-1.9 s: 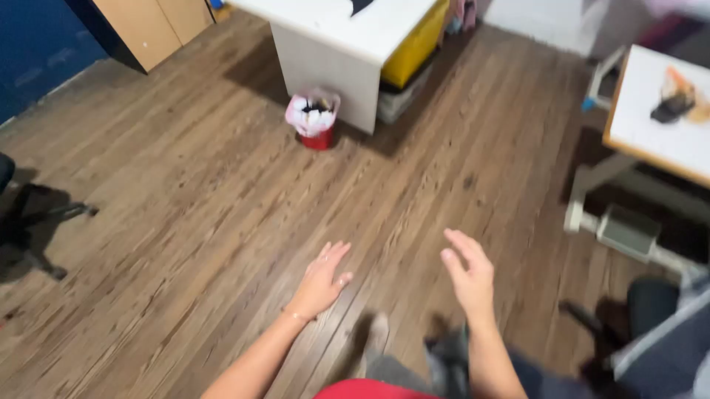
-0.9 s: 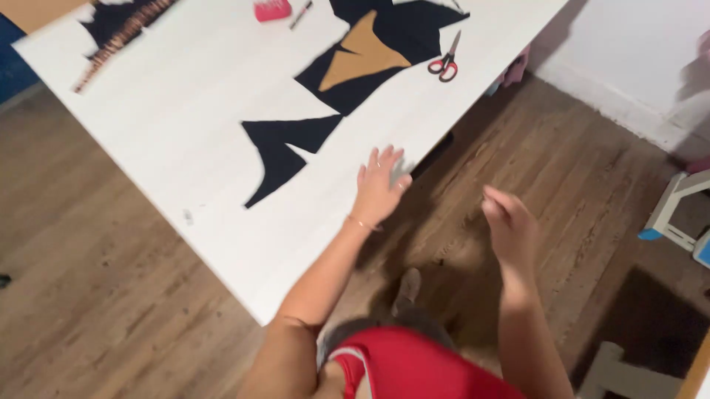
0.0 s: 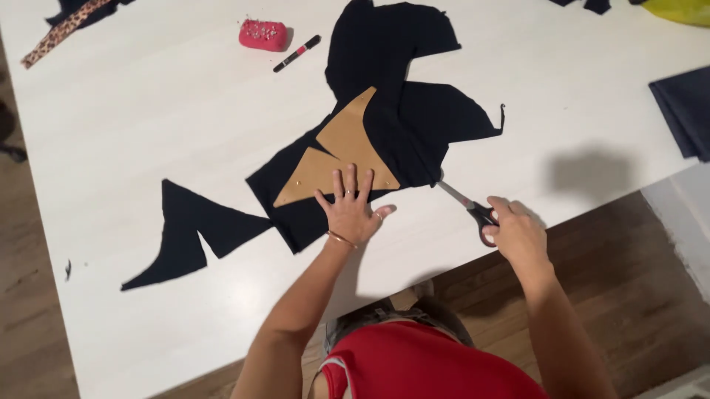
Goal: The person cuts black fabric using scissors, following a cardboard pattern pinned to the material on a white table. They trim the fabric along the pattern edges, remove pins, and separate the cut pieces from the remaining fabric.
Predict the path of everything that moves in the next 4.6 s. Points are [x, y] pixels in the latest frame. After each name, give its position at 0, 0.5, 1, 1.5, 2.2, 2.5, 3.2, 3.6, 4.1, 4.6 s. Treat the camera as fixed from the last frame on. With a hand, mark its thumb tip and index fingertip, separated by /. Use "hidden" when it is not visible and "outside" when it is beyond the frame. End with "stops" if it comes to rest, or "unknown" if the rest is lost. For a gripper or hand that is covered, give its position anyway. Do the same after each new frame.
scissors with red and black handles: [473, 208] [487, 214] [431, 209] [414, 201] [415, 201] [409, 192] [401, 180] [402, 181] [398, 176] [400, 174]
left hand: [392, 208]/[372, 171] [377, 198]/[358, 168] [378, 197]/[389, 189] [386, 179]/[390, 185] [388, 175]/[395, 182] [387, 173]/[395, 180] [391, 176]/[399, 183] [394, 180]/[401, 190] [393, 181]/[406, 194] [398, 185]/[407, 192]
right hand: [485, 227]/[491, 200] [485, 236]/[486, 205] [440, 227]/[433, 205] [420, 216]/[414, 198] [417, 222]/[416, 200] [412, 210]/[410, 191] [402, 197]/[401, 179] [401, 197]/[401, 179] [396, 190]/[398, 173] [402, 189]/[399, 171]

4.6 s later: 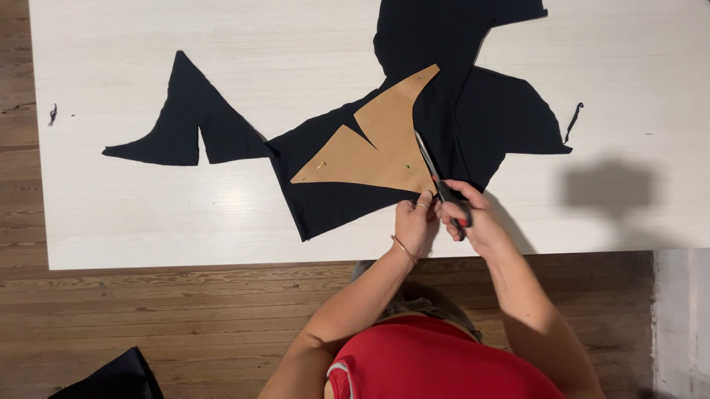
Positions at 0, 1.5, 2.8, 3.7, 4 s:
scissors with red and black handles: [440, 186] [474, 173] [478, 217] [484, 220] [469, 210]
left hand: [431, 194]/[439, 204] [445, 191]/[444, 190] [406, 224]/[420, 199] [415, 188]/[419, 195] [417, 189]/[420, 192]
right hand: [443, 206]/[442, 183] [505, 172]/[473, 172] [498, 233]/[480, 214] [506, 238]/[483, 217] [490, 228]/[468, 207]

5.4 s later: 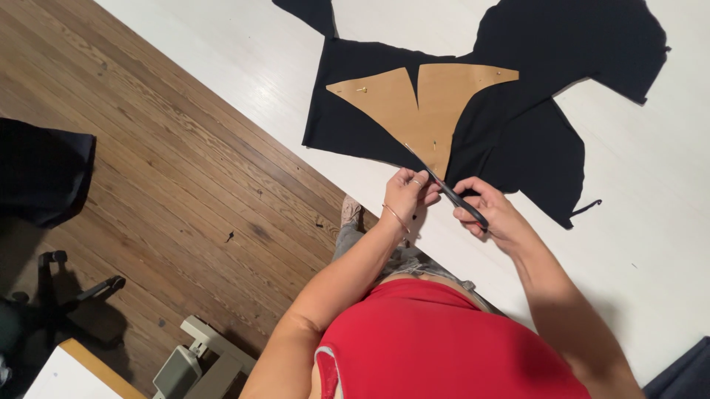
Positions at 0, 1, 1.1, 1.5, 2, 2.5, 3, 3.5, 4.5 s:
scissors with red and black handles: [448, 191] [432, 170] [431, 165] [425, 157] [420, 147] [411, 135] [400, 122] [390, 112] [389, 107]
large black fabric: [494, 113] [500, 107] [501, 105] [506, 103] [506, 103] [505, 100] [506, 97] stops
brown cardboard pattern: [424, 109] [427, 108] [427, 108] [429, 106] [430, 104] [431, 98] [432, 89] stops
left hand: [427, 172]/[427, 175] [432, 178]/[431, 179] [432, 179]/[431, 180] [432, 178]/[430, 179] [433, 177]/[431, 178] [433, 175]/[431, 177] [434, 173]/[431, 176] [433, 173]/[431, 176] [379, 146]/[370, 118]
right hand: [454, 215]/[455, 192] [440, 191]/[441, 173] [438, 182]/[438, 167] [433, 175]/[433, 159] [427, 164]/[425, 148] [418, 151]/[419, 138] [408, 138]/[408, 124] [395, 129]/[398, 115] [397, 124]/[398, 110]

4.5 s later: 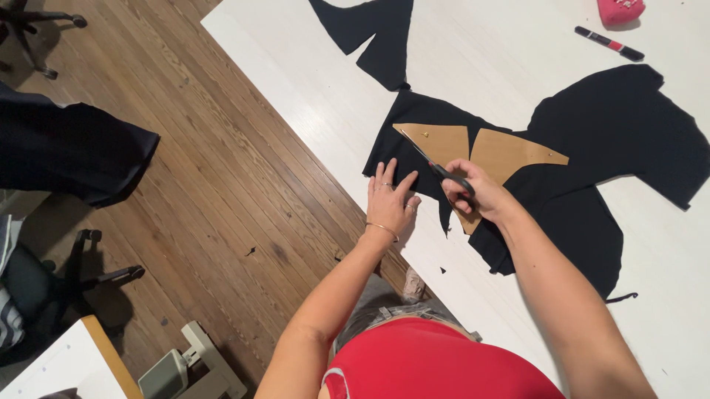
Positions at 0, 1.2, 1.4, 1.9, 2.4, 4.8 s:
scissors with red and black handles: [437, 167] [423, 149] [423, 150] [418, 143] [463, 117] hidden
brown cardboard pattern: [479, 157] [484, 155] [483, 155] [486, 154] [453, 161] [453, 161]
left hand: [419, 199]/[416, 173] [420, 202]/[418, 174] [420, 201]/[418, 174] [421, 201]/[419, 174] [381, 182]/[377, 167] unknown
right hand: [442, 183]/[445, 172] [424, 163]/[429, 152] [425, 165]/[430, 152] [422, 158]/[424, 144] [453, 141]/[464, 119] unknown

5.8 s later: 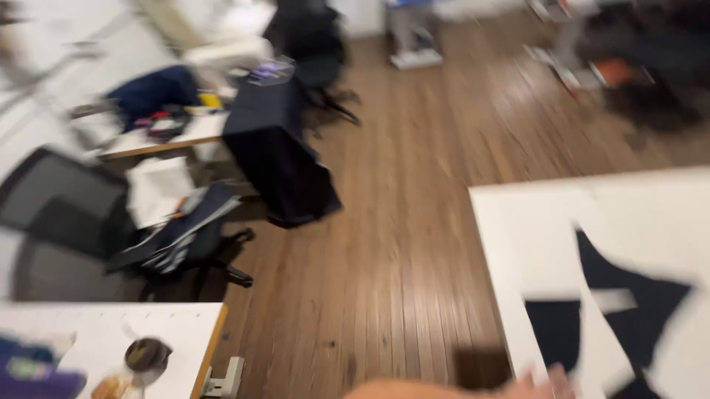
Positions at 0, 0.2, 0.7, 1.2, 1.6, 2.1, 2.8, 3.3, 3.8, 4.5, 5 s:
large black fabric: [641, 389] [641, 389] outside outside outside outside outside outside outside outside outside
right hand: [628, 345]/[658, 325] outside outside outside outside outside outside outside outside outside outside

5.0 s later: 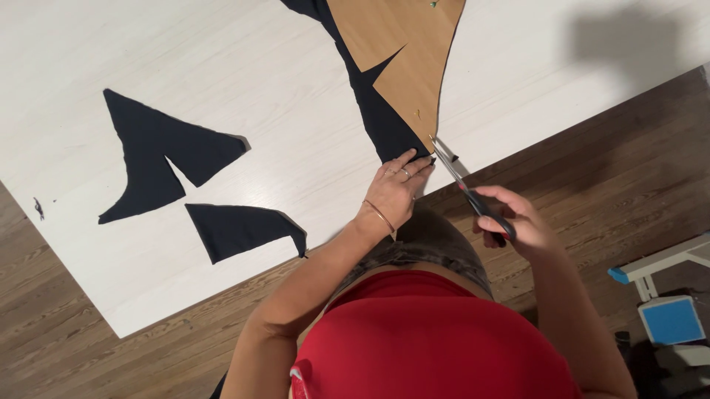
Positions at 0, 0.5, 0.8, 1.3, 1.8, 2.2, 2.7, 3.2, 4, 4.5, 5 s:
scissors with red and black handles: [469, 194] [461, 194] [456, 191] [450, 183] [447, 175] [442, 170] [433, 156] [425, 148] [414, 133] [404, 128] [397, 123]
large black fabric: [377, 100] [374, 98] [373, 97] [367, 77] [362, 73] [360, 78] [359, 74] outside outside outside outside
left hand: [417, 183]/[432, 169] [417, 185]/[432, 171] [412, 188]/[430, 173] [413, 189]/[429, 174] [414, 188]/[429, 174] [414, 188]/[429, 176] [417, 189]/[429, 178] [417, 191]/[430, 179] [420, 189]/[432, 179] [419, 191]/[432, 179] [393, 169]/[399, 150]
right hand: [479, 220]/[473, 191] [469, 227]/[465, 197] [459, 220]/[458, 188] [452, 213]/[452, 183] [447, 203]/[445, 171] [443, 200]/[440, 170] [434, 186]/[434, 157] [426, 174]/[426, 147] [416, 157]/[417, 128] [406, 149]/[408, 123] [398, 146]/[400, 120]

